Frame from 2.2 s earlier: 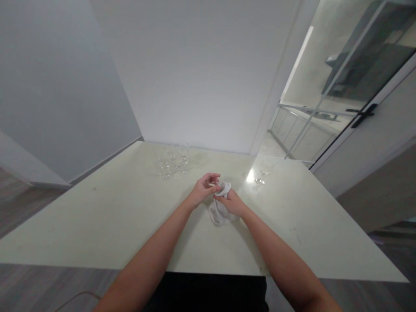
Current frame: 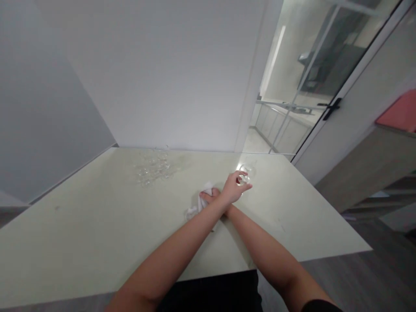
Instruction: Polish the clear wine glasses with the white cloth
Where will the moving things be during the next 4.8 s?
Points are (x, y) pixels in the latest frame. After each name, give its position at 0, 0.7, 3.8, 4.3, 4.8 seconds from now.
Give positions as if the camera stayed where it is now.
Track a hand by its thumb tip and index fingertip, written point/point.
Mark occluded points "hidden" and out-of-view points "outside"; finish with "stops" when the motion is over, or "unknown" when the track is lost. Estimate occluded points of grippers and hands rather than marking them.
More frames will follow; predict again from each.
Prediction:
clear wine glass: hidden hidden (167, 168) (203, 178) (215, 185)
left hand: (249, 186)/(246, 177) (251, 188)/(251, 178) (176, 170)/(168, 170) (204, 178)/(203, 176) (221, 191)/(218, 189)

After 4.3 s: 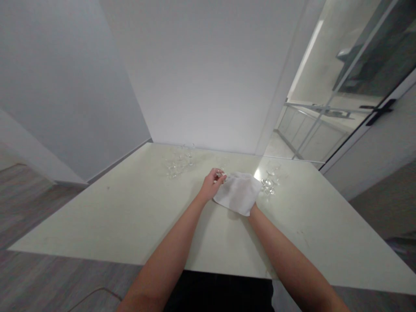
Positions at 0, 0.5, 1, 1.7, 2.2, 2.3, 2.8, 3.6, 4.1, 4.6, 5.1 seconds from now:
white cloth: hidden hidden (240, 187) (239, 189) (242, 190) (242, 190) (245, 190) (244, 193) (243, 202) stops
clear wine glass: (224, 177) (235, 184) (234, 192) (234, 191) (236, 192) (236, 192) (239, 190) (240, 188) (232, 192) stops
left hand: (226, 177)/(224, 175) (241, 191)/(238, 189) (239, 185)/(236, 191) (240, 190)/(235, 195) (238, 184)/(235, 197) (237, 183)/(235, 198) (240, 187)/(238, 201) (238, 190)/(234, 198) (233, 201)/(222, 195) stops

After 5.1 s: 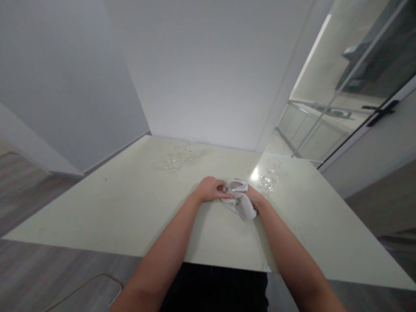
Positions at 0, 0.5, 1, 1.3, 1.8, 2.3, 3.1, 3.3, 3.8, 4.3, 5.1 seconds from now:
white cloth: (241, 201) (241, 200) (243, 201) (241, 199) (238, 188) (234, 186) (226, 196) (237, 199) (232, 196) (228, 196) (226, 189)
clear wine glass: (231, 189) (232, 189) (232, 189) (234, 187) (235, 182) (224, 178) (225, 178) (230, 178) (226, 177) (225, 177) (218, 175)
left hand: (231, 197)/(220, 193) (232, 194)/(220, 191) (233, 196)/(221, 192) (233, 193)/(222, 190) (236, 179)/(234, 188) (229, 174)/(227, 172) (228, 175)/(229, 172) (227, 172)/(236, 173) (224, 170)/(228, 168) (229, 174)/(227, 168) (220, 167)/(213, 158)
right hand: (233, 195)/(229, 187) (233, 187)/(232, 184) (232, 190)/(232, 188) (234, 187)/(233, 183) (239, 179)/(237, 175) (230, 184)/(229, 181) (225, 190)/(225, 184) (227, 191)/(224, 189) (226, 189)/(225, 185) (225, 189)/(224, 187) (231, 178)/(227, 178)

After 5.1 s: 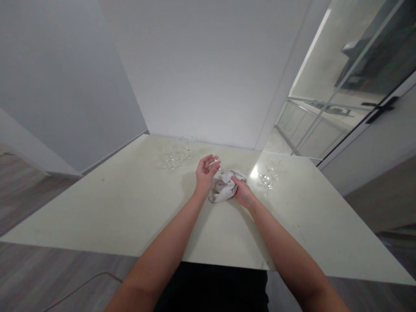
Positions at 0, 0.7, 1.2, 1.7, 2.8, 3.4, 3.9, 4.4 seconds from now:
white cloth: (225, 187) (232, 192) (230, 199) (228, 197) (224, 194) (224, 194) (223, 193) (216, 178)
clear wine glass: (217, 173) (228, 179) (234, 180) (269, 185) (271, 191) stops
left hand: (219, 165)/(212, 157) (239, 188)/(232, 167) (239, 188)/(234, 167) (279, 197)/(273, 177) (282, 214)/(271, 206) (281, 216)/(272, 203) (281, 216)/(273, 202) (246, 184)/(246, 173)

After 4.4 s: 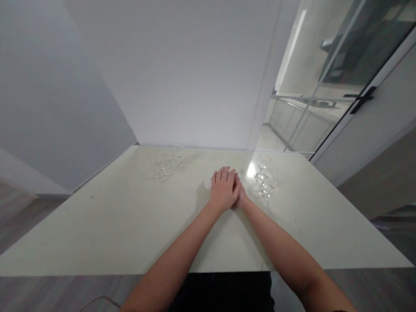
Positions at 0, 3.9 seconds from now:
left hand: (239, 186)/(238, 175) (225, 189)/(226, 191)

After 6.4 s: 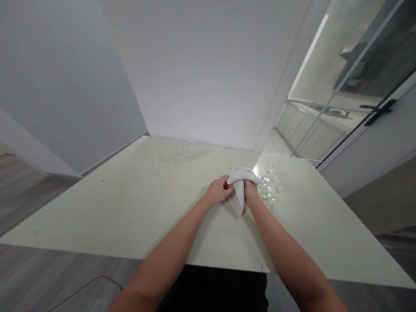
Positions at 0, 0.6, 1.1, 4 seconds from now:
white cloth: (240, 185) (237, 202) (238, 206) (231, 203)
left hand: (234, 188)/(231, 187) (232, 198)/(228, 187) (232, 199)/(227, 190) (231, 175)/(234, 176)
right hand: (242, 176)/(240, 175) (232, 191)/(233, 188) (234, 191)/(236, 189) (226, 192)/(224, 190)

